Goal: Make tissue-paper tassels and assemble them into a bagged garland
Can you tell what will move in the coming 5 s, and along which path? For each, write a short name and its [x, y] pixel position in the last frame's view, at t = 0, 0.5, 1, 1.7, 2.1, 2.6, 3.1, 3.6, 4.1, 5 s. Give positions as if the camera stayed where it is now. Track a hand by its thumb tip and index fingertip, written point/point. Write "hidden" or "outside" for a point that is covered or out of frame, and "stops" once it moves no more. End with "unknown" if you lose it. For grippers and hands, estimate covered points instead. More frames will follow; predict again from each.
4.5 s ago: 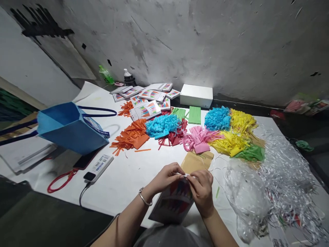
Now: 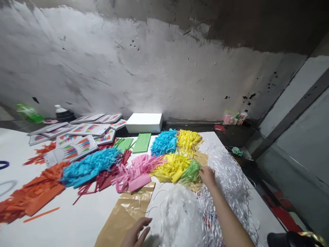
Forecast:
green fringed tissue sheet: [191, 172] [169, 214] [109, 235] outside outside outside outside outside outside outside
left hand: [150, 227]/[152, 221] [162, 211]/[167, 202] [98, 237]/[105, 234] outside outside outside outside outside outside outside
right hand: [200, 170]/[198, 173] [167, 207]/[166, 205] outside outside outside outside outside outside outside outside

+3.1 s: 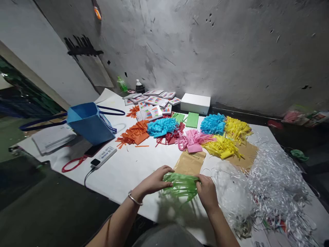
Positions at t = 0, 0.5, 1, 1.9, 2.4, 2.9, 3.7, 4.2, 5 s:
green fringed tissue sheet: [181, 185] [193, 183] [211, 184] [160, 190] [161, 183] [161, 187] [162, 191] stops
left hand: [172, 183]/[176, 173] [184, 166]/[195, 179] [196, 190]/[198, 197] [155, 194]/[162, 191] [144, 182]/[153, 179] [145, 205]/[157, 198] [155, 200]/[157, 202] [155, 199]/[156, 202] [156, 205]/[155, 202]
right hand: [200, 182]/[193, 179] [207, 191]/[200, 187] [233, 186]/[226, 180] [164, 200]/[162, 191] [174, 197]/[169, 187] [169, 200]/[165, 191] [165, 203]/[162, 204] stops

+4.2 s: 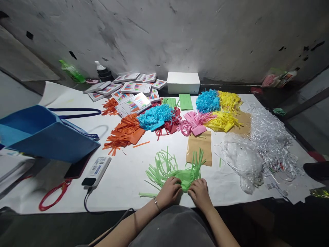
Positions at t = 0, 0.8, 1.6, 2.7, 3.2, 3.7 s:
left hand: [181, 189]/[182, 191] [183, 193]/[181, 191] [176, 178]/[177, 181] [176, 182]/[177, 182] [175, 174]/[175, 178] [174, 174]/[174, 178]
right hand: [189, 188]/[189, 192] [191, 189]/[189, 191] [189, 179]/[189, 183] [188, 181]/[185, 180] [185, 176]/[185, 174] [188, 177]/[187, 179]

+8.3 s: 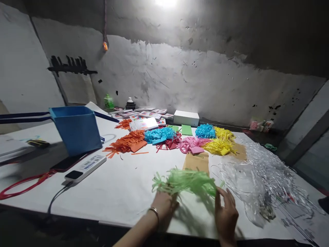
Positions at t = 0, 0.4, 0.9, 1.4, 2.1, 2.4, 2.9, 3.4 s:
green fringed tissue sheet: [193, 183] [177, 207] [176, 208] [177, 207] [179, 211] [178, 209] [175, 213] [176, 222]
right hand: [216, 195]/[214, 190] [190, 214]/[183, 211] [188, 213]/[184, 214] [186, 207]/[184, 205] [188, 211]/[184, 206] [183, 213]/[181, 211] [186, 209]/[184, 214] [182, 225]/[180, 227]

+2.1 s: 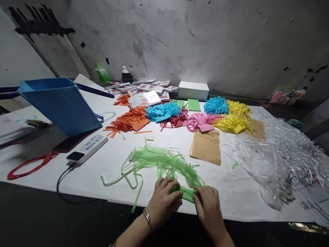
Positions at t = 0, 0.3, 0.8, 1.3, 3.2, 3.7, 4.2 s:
green fringed tissue sheet: [187, 193] [186, 192] [183, 195] [185, 205] hidden hidden [236, 186]
left hand: [183, 199]/[184, 195] [180, 192]/[182, 193] [173, 192]/[174, 197] [182, 209]/[180, 206] unknown
right hand: [197, 195]/[193, 189] [192, 198]/[189, 195] [195, 193]/[192, 197] [190, 208]/[189, 210] unknown

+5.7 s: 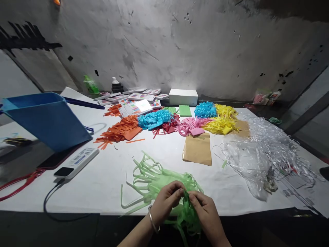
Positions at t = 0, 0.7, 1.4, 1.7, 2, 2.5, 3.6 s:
green fringed tissue sheet: [187, 206] [187, 204] [229, 244] [241, 225] [218, 200] [209, 196] [182, 199]
bunch of loose green tissue strips: [152, 177] [152, 177] [159, 172] [158, 162] [159, 175] [148, 154] [138, 159]
left hand: [185, 188]/[184, 193] [187, 203]/[180, 207] [170, 170]/[171, 165] [164, 167]/[163, 167] [181, 182]/[183, 180] [157, 155]/[160, 153] [172, 204]/[179, 194]
right hand: [190, 196]/[183, 194] [195, 199]/[190, 191] outside [266, 225]/[259, 214] [230, 199]/[219, 191] [221, 188]/[210, 184] [193, 202]/[186, 203]

